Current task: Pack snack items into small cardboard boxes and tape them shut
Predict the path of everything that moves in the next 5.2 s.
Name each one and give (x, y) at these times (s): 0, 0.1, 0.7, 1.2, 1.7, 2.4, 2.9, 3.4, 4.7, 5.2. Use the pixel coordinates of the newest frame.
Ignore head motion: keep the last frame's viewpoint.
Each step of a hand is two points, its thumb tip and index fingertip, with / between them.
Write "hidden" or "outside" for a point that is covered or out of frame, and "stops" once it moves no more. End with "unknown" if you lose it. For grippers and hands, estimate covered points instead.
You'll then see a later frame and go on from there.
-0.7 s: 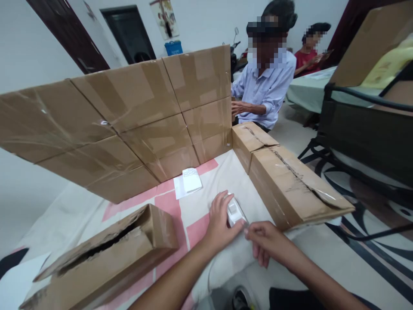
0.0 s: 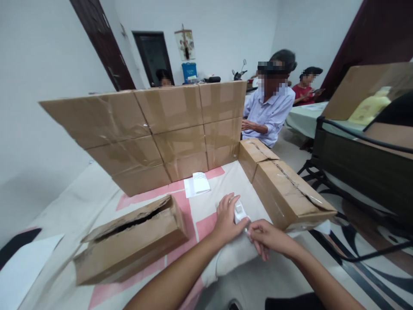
small brown cardboard box with torn flaps: (132, 239) (132, 239) (132, 239) (132, 239) (132, 239) (132, 239) (132, 239) (131, 256) (104, 276) (113, 276)
strip of clear tape: (247, 230) (243, 225) (132, 282) (72, 285) (113, 277) (119, 292) (170, 238) (144, 241) (73, 274) (91, 262)
left hand: (247, 217)/(239, 197) (245, 214)/(238, 196) (111, 291)/(114, 302) (14, 309)/(39, 293) (85, 300)/(99, 280) (92, 303)/(103, 263) (68, 279)/(69, 251) outside/(115, 292) outside (86, 279)/(100, 264)
right hand: (242, 231)/(250, 239) (240, 227)/(249, 235) (136, 287)/(137, 279) (79, 307)/(100, 282) (127, 280)/(125, 292) (145, 276)/(154, 287) (172, 234)/(178, 243) (145, 244)/(149, 248) (69, 269)/(94, 266) (81, 264)/(103, 265)

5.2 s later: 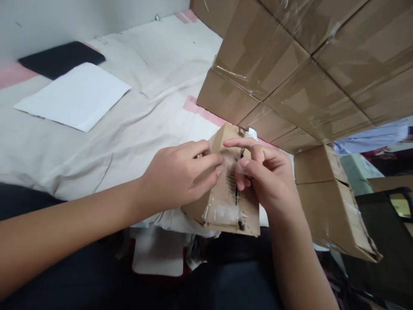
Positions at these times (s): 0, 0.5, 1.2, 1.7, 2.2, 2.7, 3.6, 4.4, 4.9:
small brown cardboard box with torn flaps: (225, 183) (232, 180) (233, 181) (230, 180) (228, 153) (217, 153) (206, 146) (214, 151) (214, 151)
white sheet of blue-bordered labels: (252, 133) (252, 133) (252, 133) (252, 133) (252, 133) (241, 138) (262, 149) (257, 223) (252, 229)
left hand: (216, 170)/(219, 164) (211, 171)/(215, 165) (213, 171)/(216, 165) (214, 171)/(214, 161) (219, 216)/(218, 210) (215, 201)/(215, 199) (202, 174)/(229, 174) (220, 228)/(229, 238) (224, 229)/(234, 225)
right hand: (238, 159)/(265, 180) (243, 167)/(261, 187) (242, 171)/(262, 189) (250, 169)/(247, 165) (252, 155)/(247, 148) (237, 152)/(233, 150) (265, 152)/(265, 146) (258, 211)/(244, 206) (248, 214)/(245, 226)

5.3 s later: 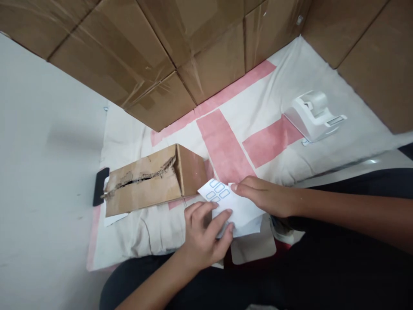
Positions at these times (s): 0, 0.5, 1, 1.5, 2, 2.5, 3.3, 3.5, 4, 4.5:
white sheet of blue-bordered labels: (231, 209) (237, 217) (243, 181) (250, 196) (252, 189) (260, 193) (244, 193) (245, 196) (251, 194) (226, 106)
small white label sticker: hidden hidden hidden hidden (252, 172) (264, 172) (332, 92) (307, 121) (277, 114) (290, 63)
left hand: (225, 221)/(228, 212) (226, 216)/(205, 190) (219, 207)/(206, 186) (218, 204)/(207, 187) (218, 204)/(208, 188) (222, 205)/(218, 191) (215, 199)/(211, 198) (217, 198)/(212, 196) (216, 201)/(212, 197) (206, 117)/(210, 76)
right hand: (227, 189)/(242, 205) (234, 204)/(246, 218) (242, 153)/(241, 155) (242, 176)/(243, 180) (256, 170)/(277, 172) (268, 173)/(287, 174) (313, 109)/(326, 124) (311, 116)/(322, 134) (274, 104)/(279, 121) (294, 58)/(294, 85)

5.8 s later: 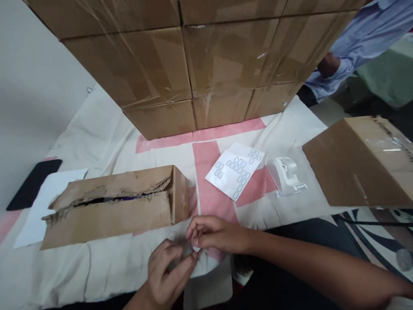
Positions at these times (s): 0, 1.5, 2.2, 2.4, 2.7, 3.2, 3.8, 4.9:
small brown cardboard box with torn flaps: (116, 205) (126, 202) (136, 209) (135, 206) (134, 204) (136, 198) (137, 200) (148, 187)
small white label sticker: (196, 248) (192, 211) (198, 212) (200, 211) (200, 208) (200, 209) (201, 209) hidden
left hand: (188, 249)/(193, 257) (131, 227)/(106, 179) (140, 239)/(118, 189) (139, 234)/(124, 189) (141, 228)/(131, 188) (140, 226)/(139, 188) (139, 223)/(151, 191) unknown
right hand: (192, 249)/(189, 241) (190, 210)/(198, 228) (199, 214)/(209, 245) (198, 213)/(212, 252) (199, 209)/(212, 253) (203, 195)/(212, 249) (199, 217)/(218, 237) (182, 259)/(182, 187)

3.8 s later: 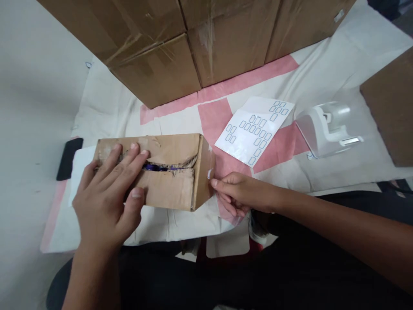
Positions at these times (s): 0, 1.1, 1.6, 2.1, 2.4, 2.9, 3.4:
small brown cardboard box with torn flaps: (154, 171) (139, 171) outside outside outside outside outside
right hand: (208, 182)/(230, 202) (192, 220)/(177, 143) unknown

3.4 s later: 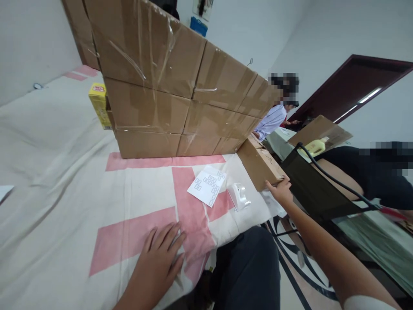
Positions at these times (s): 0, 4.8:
small brown cardboard box with torn flaps: (261, 164) (311, 175)
yellow snack box: (100, 105) (183, 181)
left hand: (183, 251)/(188, 235) (163, 200)/(156, 194)
right hand: (266, 181)/(284, 177) (224, 210)/(221, 181)

